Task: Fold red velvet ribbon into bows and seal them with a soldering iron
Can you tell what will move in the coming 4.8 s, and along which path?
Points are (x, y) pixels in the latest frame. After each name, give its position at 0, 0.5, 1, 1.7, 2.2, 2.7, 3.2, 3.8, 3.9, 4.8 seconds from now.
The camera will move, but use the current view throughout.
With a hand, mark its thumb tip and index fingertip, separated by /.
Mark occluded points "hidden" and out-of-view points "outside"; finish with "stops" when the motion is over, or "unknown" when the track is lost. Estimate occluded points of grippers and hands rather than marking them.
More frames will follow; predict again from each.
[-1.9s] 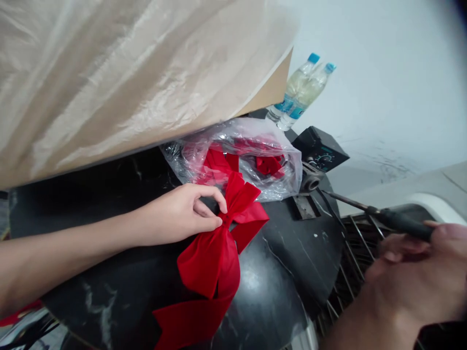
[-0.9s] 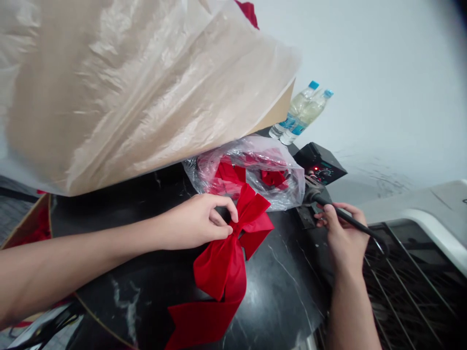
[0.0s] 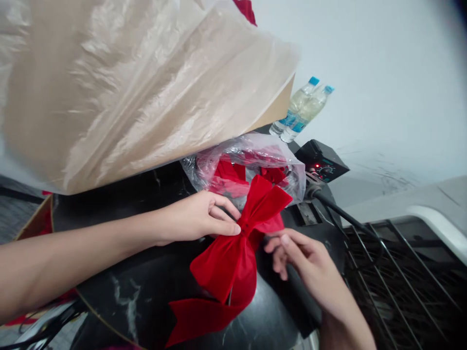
red velvet bow: (244, 228) (251, 236) (250, 238) (262, 229) (275, 221) (261, 228) (261, 234) (296, 240) (301, 245) (282, 258)
left hand: (247, 233)/(241, 221) (254, 232)/(248, 226) (252, 235)/(245, 227) (250, 220)/(243, 219) (259, 220)/(259, 232) (251, 240)/(246, 230) (250, 247)/(246, 237) (241, 177)/(248, 207) (249, 191)/(255, 200) (261, 244)/(253, 239)
right hand: (276, 237)/(266, 246) (256, 240)/(252, 242) (254, 240)/(250, 244) (263, 240)/(268, 245) (282, 233)/(283, 226) (274, 236)/(275, 215) (270, 240)/(270, 226) (287, 242)/(298, 231) (293, 245)/(300, 233) (277, 268)/(276, 239)

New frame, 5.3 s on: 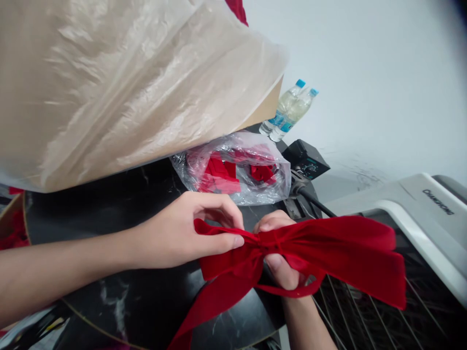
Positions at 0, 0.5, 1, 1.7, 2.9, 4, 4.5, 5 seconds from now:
red velvet bow: (269, 242) (268, 237) (251, 214) (244, 236) (241, 229) (246, 226) (251, 219) (263, 254)
left hand: (249, 242)/(242, 235) (250, 241)/(245, 217) (245, 225)/(243, 211) (246, 239)/(253, 238) (242, 236)/(237, 223) (250, 223)/(247, 231) (260, 223)/(258, 231) (259, 253)/(276, 270)
right hand: (270, 253)/(261, 230) (256, 242)/(258, 223) (281, 226)/(275, 225) (265, 230)/(264, 222) (256, 242)/(252, 249) (303, 243)/(310, 223) (279, 288)/(269, 277) unknown

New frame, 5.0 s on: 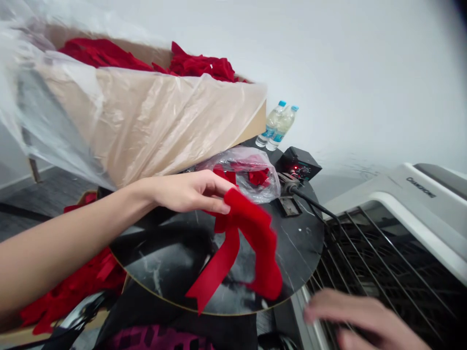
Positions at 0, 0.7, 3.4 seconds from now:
left hand: (234, 213)/(245, 222) (225, 183)/(239, 181) unknown

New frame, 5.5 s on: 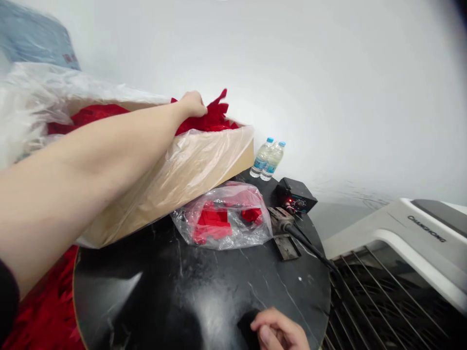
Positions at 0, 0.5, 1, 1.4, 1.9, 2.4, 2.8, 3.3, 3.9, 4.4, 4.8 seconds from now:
red velvet bow with silver tie: (208, 111) (213, 162) (224, 289) (213, 278) stops
short red velvet strip: hidden hidden hidden (227, 218) (230, 231) (224, 234) (220, 230) stops

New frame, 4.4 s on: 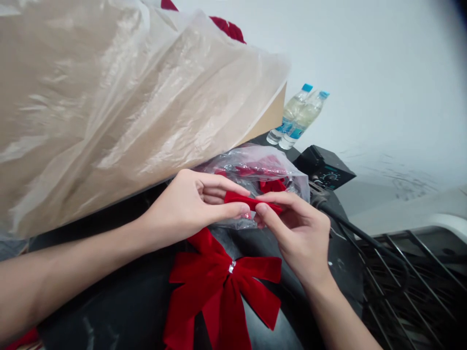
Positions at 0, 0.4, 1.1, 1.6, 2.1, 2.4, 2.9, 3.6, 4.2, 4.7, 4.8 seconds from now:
short red velvet strip: (252, 203) (253, 204) (253, 204) (249, 207) (249, 209) (246, 208) (247, 201) (246, 206) (245, 209) stops
left hand: (253, 212)/(253, 196) (253, 206)/(254, 196) (253, 202)/(259, 192) (247, 205)/(258, 201) (248, 216)/(256, 208) (245, 209)/(252, 207) (241, 200)/(245, 198) (246, 213)/(249, 206) (244, 212)/(248, 211) (240, 211)/(244, 210) (240, 212)/(244, 212)
right hand: (257, 205)/(258, 200) (260, 204)/(259, 201) (260, 205)/(258, 200) (254, 208)/(252, 201) (248, 215)/(245, 205) (249, 211)/(246, 207) (256, 204)/(256, 198) (252, 209)/(248, 205) (246, 215)/(243, 208) (245, 217)/(240, 212) (244, 217)/(240, 211)

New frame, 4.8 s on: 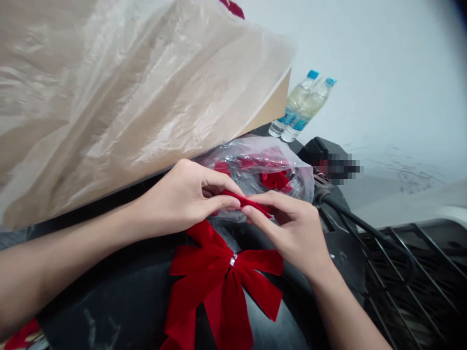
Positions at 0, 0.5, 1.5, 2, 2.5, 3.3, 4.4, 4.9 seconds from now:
short red velvet strip: (244, 202) (245, 202) (242, 207) (241, 207) (238, 212) (239, 218) (238, 233) (241, 237)
left hand: (242, 203)/(246, 204) (243, 203)/(249, 201) (236, 206)/(240, 212) (235, 209)/(240, 212) (232, 214)/(237, 217) (236, 224)/(229, 228) (231, 233)/(225, 247) (234, 236)/(224, 252)
right hand: (245, 209)/(241, 203) (248, 208)/(242, 201) (244, 214)/(242, 211) (242, 215)/(241, 211) (238, 219)/(236, 219) (238, 224)/(237, 226) (240, 246)/(242, 247) (246, 258)/(244, 252)

